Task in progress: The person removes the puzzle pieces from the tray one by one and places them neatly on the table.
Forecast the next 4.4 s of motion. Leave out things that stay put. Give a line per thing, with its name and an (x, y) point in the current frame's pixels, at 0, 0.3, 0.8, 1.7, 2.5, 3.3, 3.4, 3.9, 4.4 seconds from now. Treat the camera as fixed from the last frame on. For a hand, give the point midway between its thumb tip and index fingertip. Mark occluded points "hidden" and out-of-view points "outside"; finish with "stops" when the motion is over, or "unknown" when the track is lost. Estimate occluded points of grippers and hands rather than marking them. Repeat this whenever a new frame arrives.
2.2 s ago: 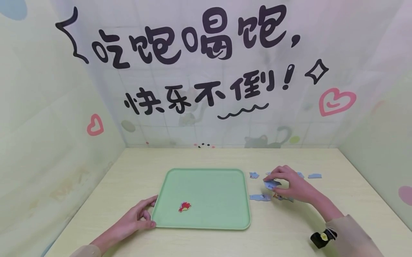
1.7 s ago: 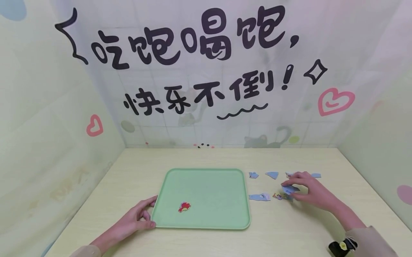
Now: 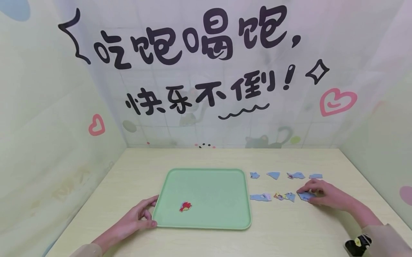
right hand: (295, 196) (295, 196) (295, 195) (288, 186) (254, 174) (209, 181) (205, 182) (186, 189) (177, 200)

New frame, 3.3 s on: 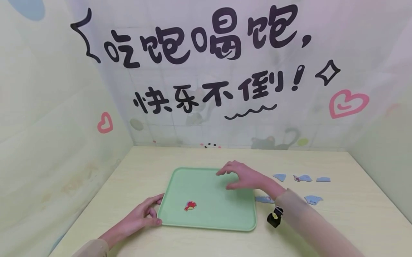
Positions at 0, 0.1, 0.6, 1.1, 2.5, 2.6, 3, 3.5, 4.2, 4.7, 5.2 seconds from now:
red puzzle piece: (191, 206) (191, 206) (191, 206) (191, 206) (202, 197) (204, 196) (215, 189) (235, 183) (272, 178) (302, 177) (322, 185)
right hand: (214, 180) (210, 182) (191, 189) (183, 199) (194, 199) (197, 197) (207, 190) (227, 183) (263, 178) (294, 177) (312, 185)

